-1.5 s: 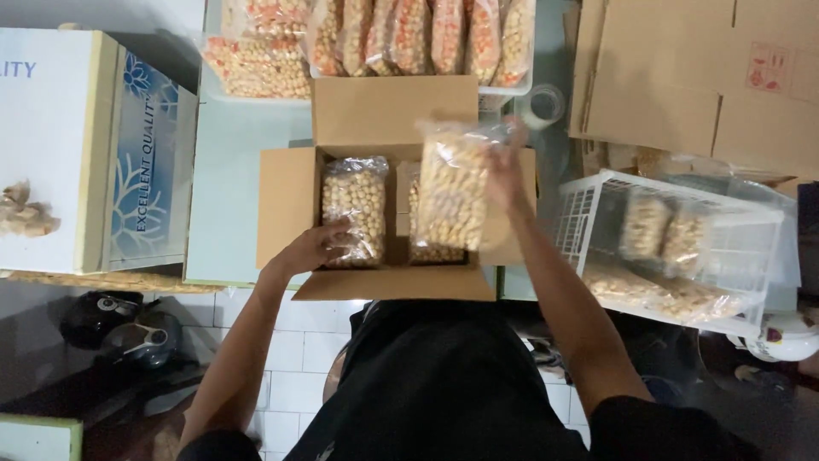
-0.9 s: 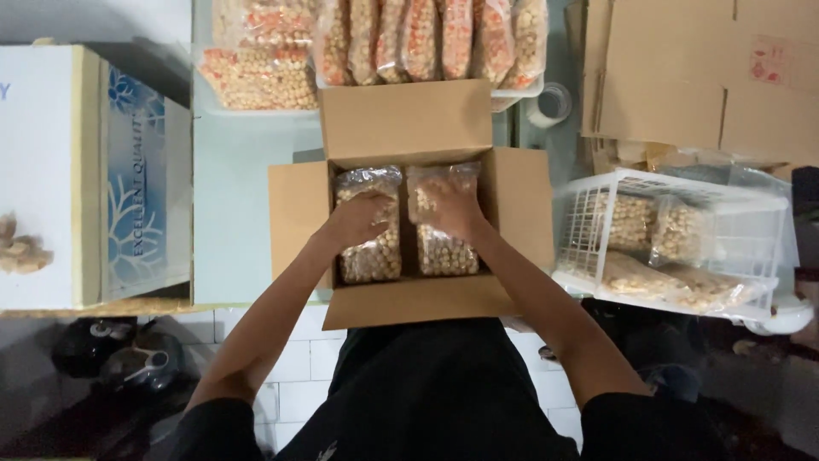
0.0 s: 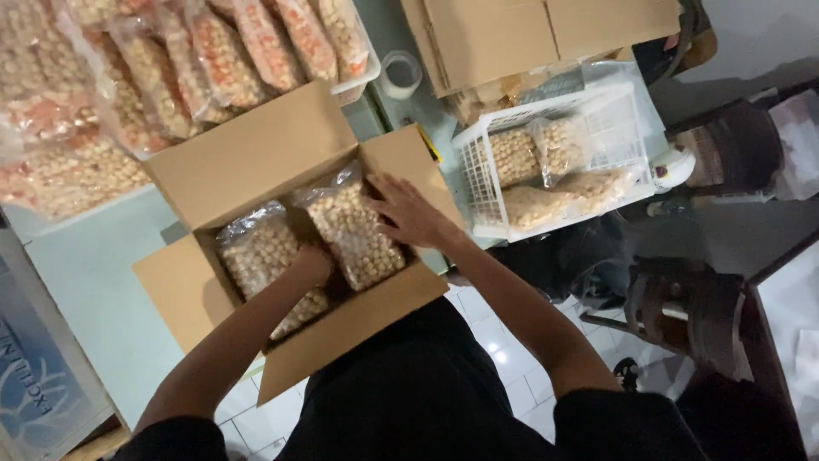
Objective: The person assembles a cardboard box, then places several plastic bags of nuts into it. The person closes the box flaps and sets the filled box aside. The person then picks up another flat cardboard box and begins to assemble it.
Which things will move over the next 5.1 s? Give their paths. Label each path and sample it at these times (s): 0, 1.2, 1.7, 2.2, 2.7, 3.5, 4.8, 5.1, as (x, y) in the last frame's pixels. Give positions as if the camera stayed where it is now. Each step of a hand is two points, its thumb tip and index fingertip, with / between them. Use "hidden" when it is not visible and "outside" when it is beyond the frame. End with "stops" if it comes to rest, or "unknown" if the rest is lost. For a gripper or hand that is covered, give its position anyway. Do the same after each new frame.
clear plastic bag of nuts: (562, 145) (558, 141) (630, 120) (381, 209) (252, 307) (237, 315) (207, 331) (207, 331)
left hand: (325, 267)/(324, 268) (350, 264)/(330, 257) (311, 290)/(290, 235) (333, 295)/(282, 212) (327, 265)/(285, 222) (295, 304)/(263, 249) (176, 363)/(180, 339) (290, 330)/(294, 301)
right hand: (371, 233)/(363, 202) (531, 157)/(565, 130) (660, 130)/(660, 133) (447, 178)/(440, 165) (270, 256)/(284, 218) (304, 275)/(272, 207) (446, 211)/(443, 206) (377, 272)/(364, 264)

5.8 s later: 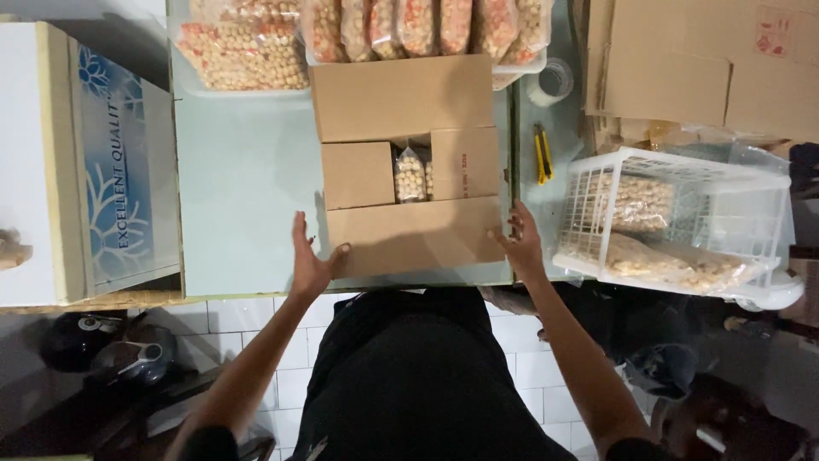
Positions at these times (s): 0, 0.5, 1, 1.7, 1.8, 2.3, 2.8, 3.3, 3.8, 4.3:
brown cardboard box: (409, 182) (407, 178) (414, 203) (417, 203) (420, 205) (323, 219) (243, 222) (238, 223) (224, 206) (209, 188)
left hand: (348, 248)/(308, 216) (349, 237)/(326, 215) (339, 231)/(329, 217) (357, 188)/(333, 184) (357, 187)/(334, 181) (242, 242)/(230, 239) (210, 290)/(227, 311) (214, 293)/(240, 306) unknown
right hand: (492, 230)/(519, 199) (476, 113)/(490, 98) (491, 174)/(499, 166) (485, 199)/(502, 168) (489, 197)/(502, 168) (385, 169)/(383, 147) (232, 139)/(224, 126) (359, 177)/(343, 160) (486, 256)/(478, 256) (622, 136)/(647, 116)

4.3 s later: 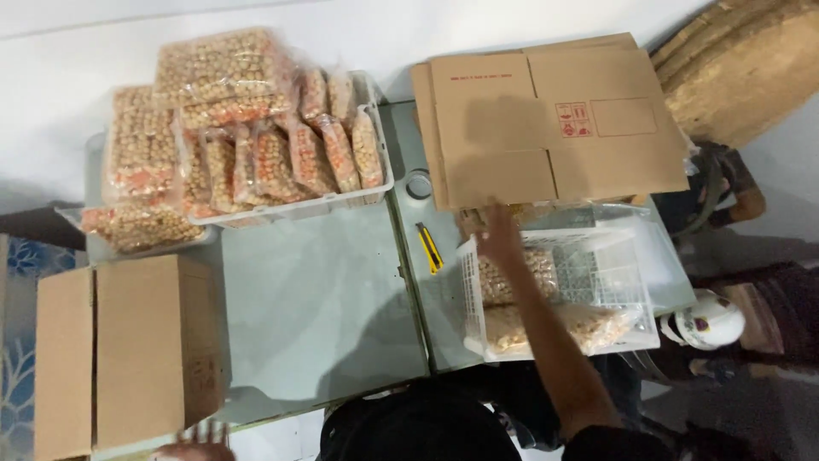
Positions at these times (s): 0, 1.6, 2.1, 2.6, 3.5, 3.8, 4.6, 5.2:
cardboard box with white label: (558, 122) hidden hidden (357, 257) (362, 291) (353, 286) (418, 262) (283, 297)
left hand: (167, 453)/(192, 430) (150, 380)/(80, 387) (138, 381)/(92, 380) (134, 383)/(86, 377) (323, 379)/(319, 338) (305, 393)/(311, 354) (192, 393)/(213, 329) (127, 275)/(95, 223)

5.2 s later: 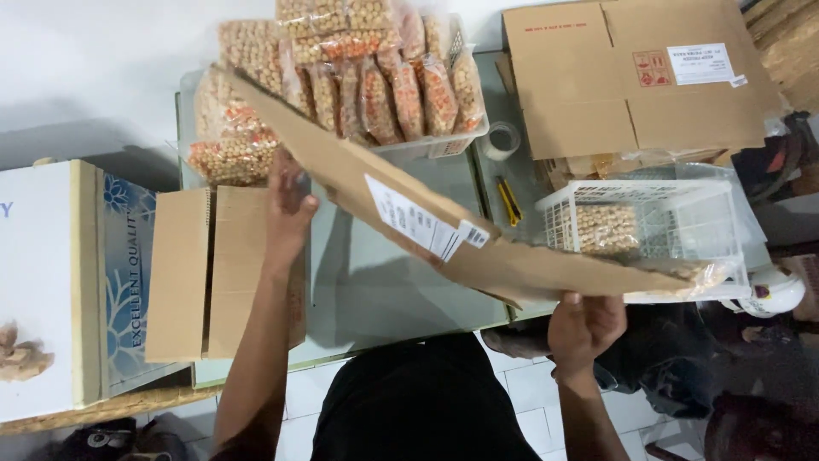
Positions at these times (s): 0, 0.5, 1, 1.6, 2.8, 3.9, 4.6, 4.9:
cardboard box with white label: (429, 230) (438, 178) (413, 192) (421, 240) (429, 245) (449, 257) (437, 251) (407, 261)
left hand: (322, 191)/(281, 143) (309, 197)/(277, 185) (256, 194)/(269, 186) (287, 233)/(295, 249) (346, 278)/(343, 261) (348, 302)/(340, 293) (290, 312)/(296, 340) (272, 300)/(279, 306)
right hand: (575, 285)/(579, 281) (580, 219)/(601, 205) (577, 141)/(695, 112) (559, 207)/(612, 170) (425, 303)/(438, 225) (544, 293)/(561, 277) (606, 243)/(594, 233) (581, 292)/(576, 278)

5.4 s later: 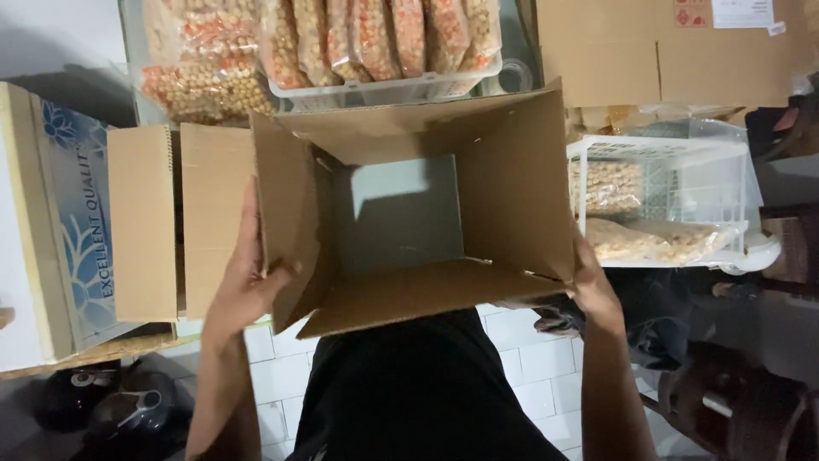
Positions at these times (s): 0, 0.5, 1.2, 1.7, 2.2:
cardboard box with white label: (412, 211) (420, 201) (403, 220) (416, 195) (421, 188)
left hand: (286, 270)/(256, 178) (324, 253)/(276, 162) (263, 265)/(234, 185) (274, 269)/(253, 188) (282, 259)/(244, 189)
right hand: (573, 260)/(559, 206) (544, 238)/(563, 164) (535, 339)/(528, 246) (485, 261)/(513, 243) (409, 256)/(427, 191)

